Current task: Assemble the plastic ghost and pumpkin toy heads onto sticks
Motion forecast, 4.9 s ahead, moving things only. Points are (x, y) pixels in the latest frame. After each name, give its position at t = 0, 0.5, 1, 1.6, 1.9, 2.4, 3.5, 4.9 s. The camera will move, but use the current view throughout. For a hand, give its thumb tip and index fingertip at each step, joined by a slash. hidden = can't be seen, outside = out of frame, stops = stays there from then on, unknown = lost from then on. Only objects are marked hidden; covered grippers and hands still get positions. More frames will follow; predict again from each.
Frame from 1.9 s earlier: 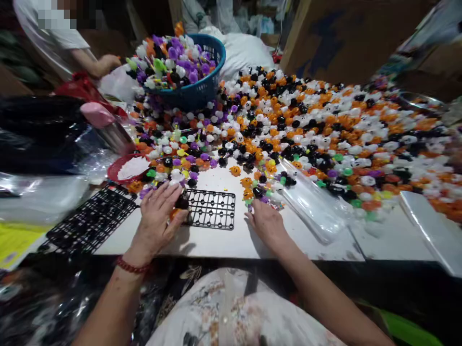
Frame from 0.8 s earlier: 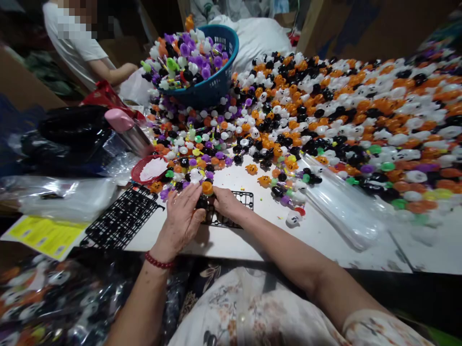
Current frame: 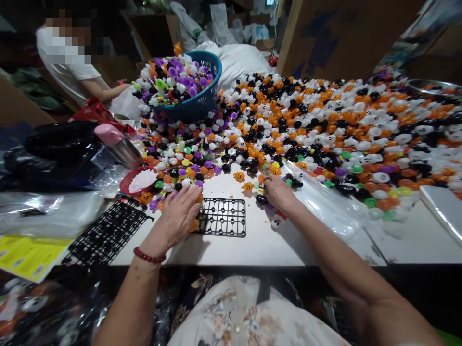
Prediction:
orange pumpkin stick toy: (248, 188) (204, 183) (199, 186) stops
white ghost stick toy with red collar: (276, 223) (276, 223) (276, 223) (271, 224) (258, 236) (206, 220) (205, 223) hidden
black-headed stick toy with purple collar: (261, 201) (261, 201) (261, 201) (261, 201) (261, 201) (261, 201) (252, 209) (208, 230)
left hand: (198, 206)/(202, 189) (195, 207)/(201, 190) (197, 209)/(202, 185) (220, 246)/(223, 229) (213, 247)/(216, 233) (208, 244)/(208, 233) (199, 224)/(206, 213) (157, 219)/(177, 205)
right hand: (267, 189)/(264, 189) (204, 197)/(201, 195) (205, 199)/(202, 197) (282, 212)/(280, 217) (261, 214)/(266, 214) (207, 220)/(201, 209) (255, 214)/(252, 208) (210, 234)/(206, 234)

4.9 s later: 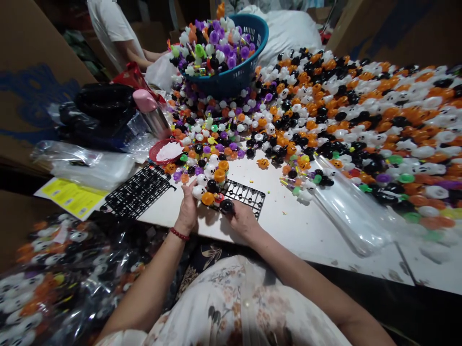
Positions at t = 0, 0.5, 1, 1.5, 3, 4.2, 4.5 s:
black-headed stick toy with purple collar: (227, 207) (225, 203) (218, 201) stops
white ghost stick toy with green collar: (305, 196) (305, 196) (305, 196) (302, 190) (263, 197) (226, 188) (231, 186)
left hand: (182, 187)/(199, 178) (187, 189)/(204, 181) (187, 188)/(202, 183) (206, 218)/(209, 208) (267, 214)/(266, 224) (229, 194)/(237, 175) (232, 193)/(238, 176)
right hand: (227, 211)/(223, 211) (225, 211)/(224, 210) (221, 211)/(221, 209) (304, 197)/(303, 186) (263, 221)/(260, 219) (229, 182)/(224, 184) (238, 181)/(230, 180)

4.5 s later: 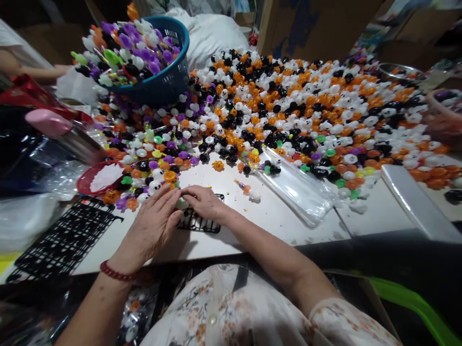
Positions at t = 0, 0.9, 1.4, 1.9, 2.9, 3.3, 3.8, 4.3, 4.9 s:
white ghost stick toy with green collar: (182, 203) (179, 204) (176, 204) (176, 202) (170, 202) (170, 203) (173, 198) (175, 193) (180, 198)
white ghost stick toy with orange collar: (255, 195) (214, 192) (197, 194) (188, 202) (181, 206) (182, 207) (183, 207) (183, 208) (178, 207)
left hand: (179, 212)/(184, 191) (168, 210)/(177, 192) (171, 212)/(178, 193) (172, 209)/(179, 190) (162, 210)/(168, 200) (163, 211)/(166, 211) (170, 203)/(162, 213) (169, 202)/(164, 209) (207, 246)/(222, 242)
right hand: (189, 195)/(181, 196) (215, 199)/(212, 200) (188, 210)/(188, 207) (185, 213)/(186, 212) (187, 215)/(184, 215) (186, 215)/(185, 216) (188, 216)/(186, 217) (186, 216)/(184, 216) (194, 207)/(191, 201)

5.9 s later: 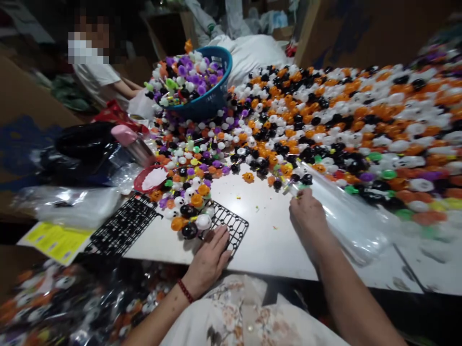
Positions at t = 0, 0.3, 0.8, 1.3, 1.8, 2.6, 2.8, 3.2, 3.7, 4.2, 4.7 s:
black plastic grid rack: (223, 229) (221, 230) (216, 235) (215, 240) (214, 242) (213, 237) stops
black-headed stick toy with purple collar: (189, 231) (187, 232) (187, 232) hidden hidden hidden hidden hidden (176, 234) stops
white ghost stick toy with orange collar: (203, 222) (202, 223) (201, 225) (200, 226) (199, 227) (191, 225) stops
black-headed stick toy with green collar: (297, 189) (282, 195) (242, 199) (242, 199) (242, 199) (239, 201) (225, 202) (244, 196) (256, 203) (234, 203) (209, 208)
left hand: (225, 253)/(229, 236) (189, 256)/(198, 243) (180, 228)/(190, 208) (185, 228)/(193, 206) (191, 229)/(199, 207) (195, 230)/(199, 206) (195, 226)/(202, 206) (222, 212)/(221, 215) (229, 210)/(234, 208) (216, 202)/(218, 200) (200, 208)/(203, 207)
right hand: (293, 198)/(297, 195) (283, 211)/(279, 204) (213, 222)/(204, 210) (208, 221)/(204, 215) (206, 222)/(199, 216) (251, 209)/(250, 210) (234, 203)/(234, 204) (255, 196)/(255, 196) (267, 203)/(265, 203) (243, 200)/(240, 197) (214, 204)/(211, 201)

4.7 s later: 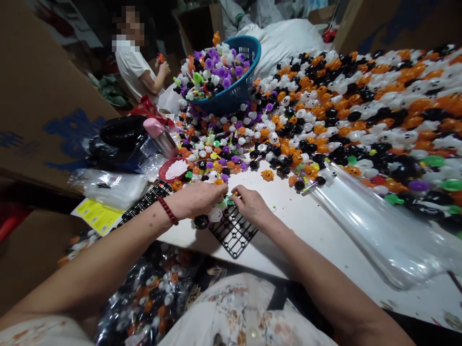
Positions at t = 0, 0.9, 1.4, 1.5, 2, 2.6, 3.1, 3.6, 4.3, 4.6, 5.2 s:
white ghost stick toy with green collar: (222, 205) (211, 199) (209, 201) (210, 204) (212, 220) (211, 219) (211, 219) (218, 213) (217, 208) (207, 205) (207, 201)
black-headed stick toy with green collar: (228, 200) (221, 197) (220, 196) (220, 192) (236, 178) stops
left hand: (220, 199)/(222, 198) (206, 199)/(209, 194) (198, 201)/(202, 202) (197, 202)/(200, 204) (189, 201)/(195, 199) (186, 214)/(196, 201) (194, 218)/(200, 209) (194, 218)/(196, 211) (198, 219)/(197, 213) (198, 220)/(198, 213) (198, 218)/(198, 201)
right hand: (233, 197)/(231, 194) (216, 205)/(213, 199) (216, 203)/(215, 200) (219, 201)/(216, 199) (221, 222)/(216, 210) (196, 212)/(190, 210) (215, 203)/(210, 202) (230, 220)/(232, 221) (227, 210)/(228, 212) (214, 203)/(213, 202) (199, 202)/(191, 201)

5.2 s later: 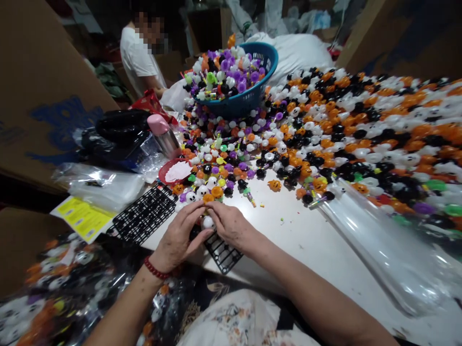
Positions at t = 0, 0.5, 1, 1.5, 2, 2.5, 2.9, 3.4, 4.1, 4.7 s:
black-headed stick toy with green collar: (243, 185) (241, 186) (235, 191) (222, 204) (224, 207) (230, 207) (224, 211) (221, 210) hidden hidden
left hand: (207, 229)/(209, 211) (207, 227)/(213, 214) (208, 227)/(217, 214) (208, 227)/(216, 214) (209, 228)/(217, 214) (209, 226)/(218, 212) (209, 224)/(217, 210) (215, 224)/(223, 204) (217, 216)/(230, 206) (223, 220)/(234, 202)
right hand: (209, 212)/(200, 210) (249, 198)/(251, 197) (241, 207)/(239, 214) (234, 217)/(235, 216) (234, 219)/(236, 216) (221, 218)/(223, 212) (224, 220)/(220, 214) (223, 218)/(220, 217) (226, 219)/(223, 213) (317, 202)/(315, 202)

